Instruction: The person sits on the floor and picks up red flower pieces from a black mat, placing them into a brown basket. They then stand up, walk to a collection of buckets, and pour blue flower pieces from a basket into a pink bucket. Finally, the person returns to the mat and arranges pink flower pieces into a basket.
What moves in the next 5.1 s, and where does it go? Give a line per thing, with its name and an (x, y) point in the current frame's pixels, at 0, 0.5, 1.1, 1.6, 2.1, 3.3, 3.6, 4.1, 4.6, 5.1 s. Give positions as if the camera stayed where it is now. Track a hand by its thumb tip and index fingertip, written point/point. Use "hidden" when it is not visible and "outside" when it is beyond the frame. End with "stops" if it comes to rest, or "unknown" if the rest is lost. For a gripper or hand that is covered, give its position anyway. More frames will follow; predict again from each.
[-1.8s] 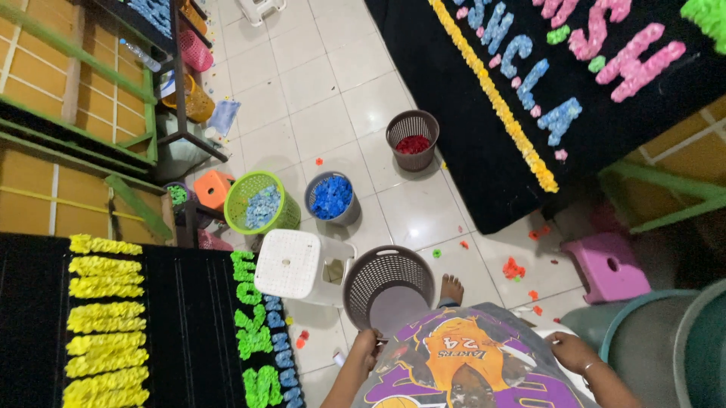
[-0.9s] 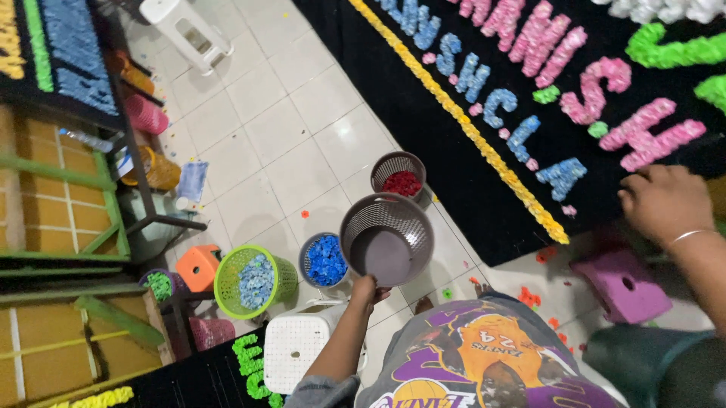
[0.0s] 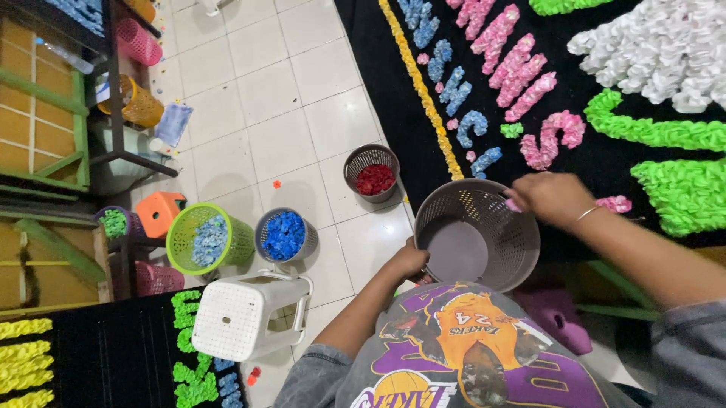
large brown perforated basket: (476, 236) (489, 232) (482, 236) (473, 234) (469, 234) (464, 217) (467, 216) (461, 215) (449, 206) (452, 213)
bunch of pink flower pieces: (514, 204) (479, 245) (467, 243) (461, 240) (451, 250) hidden hidden hidden hidden hidden
left hand: (430, 261)/(419, 243) (445, 251)/(432, 234) (435, 257)/(422, 242) (427, 259)/(414, 244) (430, 260)/(411, 245) (432, 251)/(408, 239) (437, 251)/(412, 238) (430, 250)/(403, 236) (422, 233)/(394, 229) (418, 237)/(397, 229)
right hand: (513, 193)/(525, 200) (504, 227)/(518, 227) (566, 219)/(578, 205) (564, 220)/(560, 207) (540, 191)/(542, 191) (489, 245)/(481, 224) (556, 221)/(562, 217) (540, 117)/(545, 114) (511, 164)/(530, 143) (458, 178)/(457, 167)

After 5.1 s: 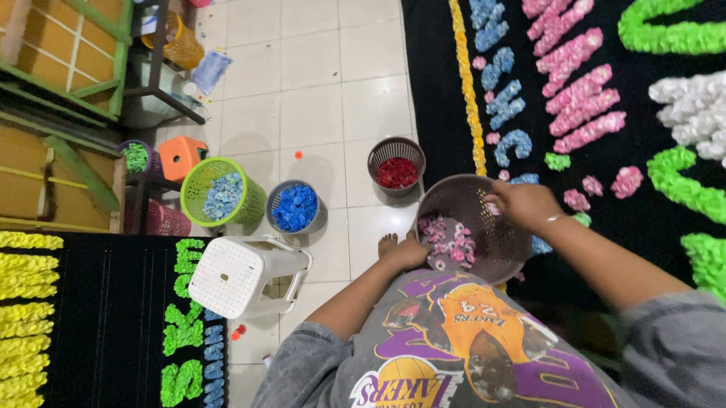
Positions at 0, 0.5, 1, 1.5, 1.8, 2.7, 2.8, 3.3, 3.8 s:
large brown perforated basket: (473, 229) (476, 239) (483, 242) (491, 243) (484, 241) (473, 233) (473, 232) (457, 229) (478, 203)
left hand: (433, 245)/(413, 231) (439, 262)/(418, 244) (448, 260)/(423, 243) (452, 260)/(428, 238) (454, 257)/(429, 241) (442, 260)/(413, 242) (441, 260)/(412, 238) (430, 256)/(414, 244) (442, 206)/(424, 179)
right hand: (490, 196)/(491, 184) (557, 197)/(566, 198) (531, 194)/(537, 178) (514, 240)/(513, 203) (599, 166)/(598, 170) (503, 249)/(511, 214) (502, 256)/(537, 212) (505, 234)/(507, 207) (568, 138)/(574, 138)

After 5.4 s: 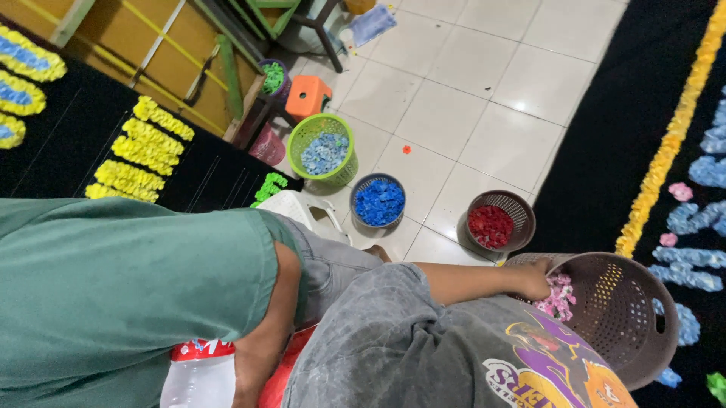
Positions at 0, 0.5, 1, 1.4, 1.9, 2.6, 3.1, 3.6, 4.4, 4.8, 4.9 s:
large brown perforated basket: (607, 317) (575, 267) (622, 299) (635, 300) (612, 315) (578, 295) (533, 307) (547, 316) (531, 328) (525, 312) (526, 316)
left hand: (553, 296)/(552, 259) (524, 251)/(520, 217) (559, 278)/(570, 243) (575, 290)/(575, 251) (559, 309)/(547, 266) (533, 304)/(513, 267) (507, 304)/(483, 280) (519, 318)/(502, 287) (501, 320)/(484, 292) (488, 318)/(475, 289) (494, 318)/(480, 287)

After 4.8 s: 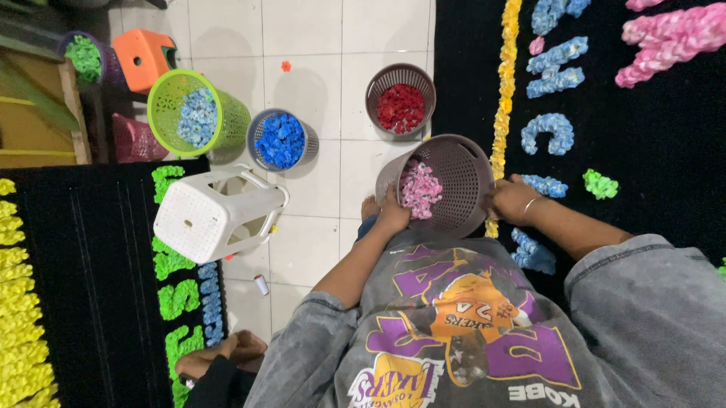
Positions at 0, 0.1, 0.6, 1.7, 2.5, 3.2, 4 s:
large brown perforated basket: (441, 187) (441, 192) (416, 165) (417, 87) outside outside outside
left hand: (410, 211)/(392, 188) (411, 209)/(392, 185) (391, 188)/(363, 170) (389, 81)/(370, 78) outside outside outside
right hand: (487, 214)/(491, 212) (462, 206)/(465, 204) (509, 120)/(511, 100) (506, 24)/(518, 24) outside outside outside

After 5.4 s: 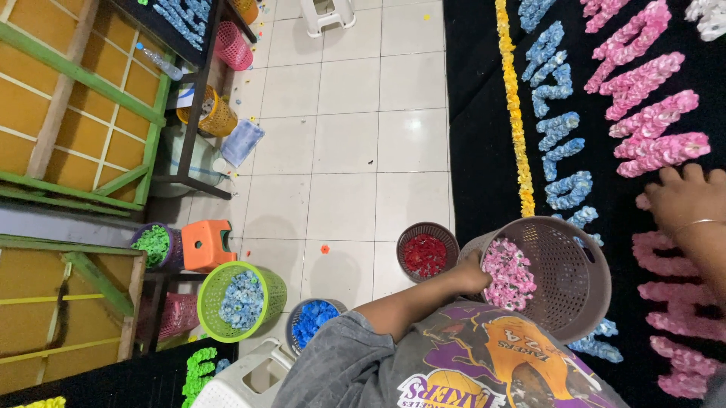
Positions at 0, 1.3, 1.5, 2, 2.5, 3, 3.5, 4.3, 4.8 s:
large brown perforated basket: (542, 279) (562, 275) (557, 276) (561, 282) (546, 268) (543, 272) (543, 268) (545, 270) (547, 272)
left hand: (495, 277)/(480, 248) (511, 268)/(493, 238) (509, 274)/(489, 249) (520, 272)/(499, 252) (503, 268)/(483, 247) stops
right hand: (639, 205)/(647, 194) (656, 222)/(675, 231) (592, 263)/(604, 250) (615, 276)/(604, 259) (610, 237)/(623, 238) (623, 240)/(630, 236) (626, 251)/(632, 253) (584, 262)/(587, 266) (645, 287)/(641, 280)

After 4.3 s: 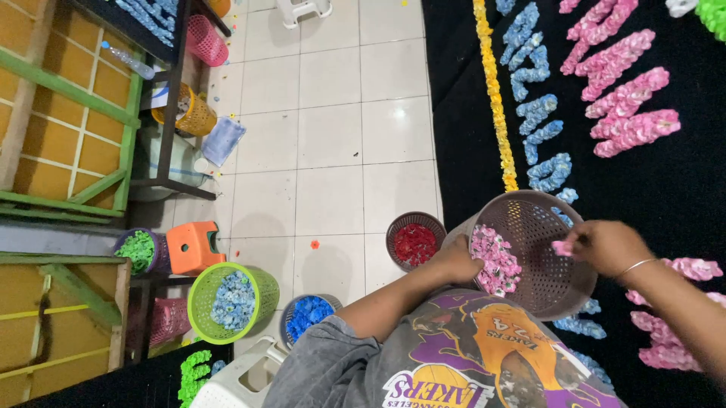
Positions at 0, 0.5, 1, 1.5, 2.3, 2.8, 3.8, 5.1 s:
large brown perforated basket: (531, 255) (533, 257) (537, 264) (554, 275) (554, 296) (561, 305) (544, 298) (543, 304)
left hand: (491, 258)/(467, 235) (490, 260)/(469, 237) (494, 266)/(473, 242) (506, 273)/(492, 242) (504, 286)/(493, 255) (509, 288)/(503, 256) (496, 286)/(492, 253) (494, 296)/(492, 263)
right hand: (568, 245)/(571, 247) (627, 265)/(624, 258) (581, 240)/(589, 224) (615, 257)/(621, 244) (633, 273)/(632, 261) (673, 288)/(670, 290) (630, 305)/(648, 281) (592, 286)/(602, 276)

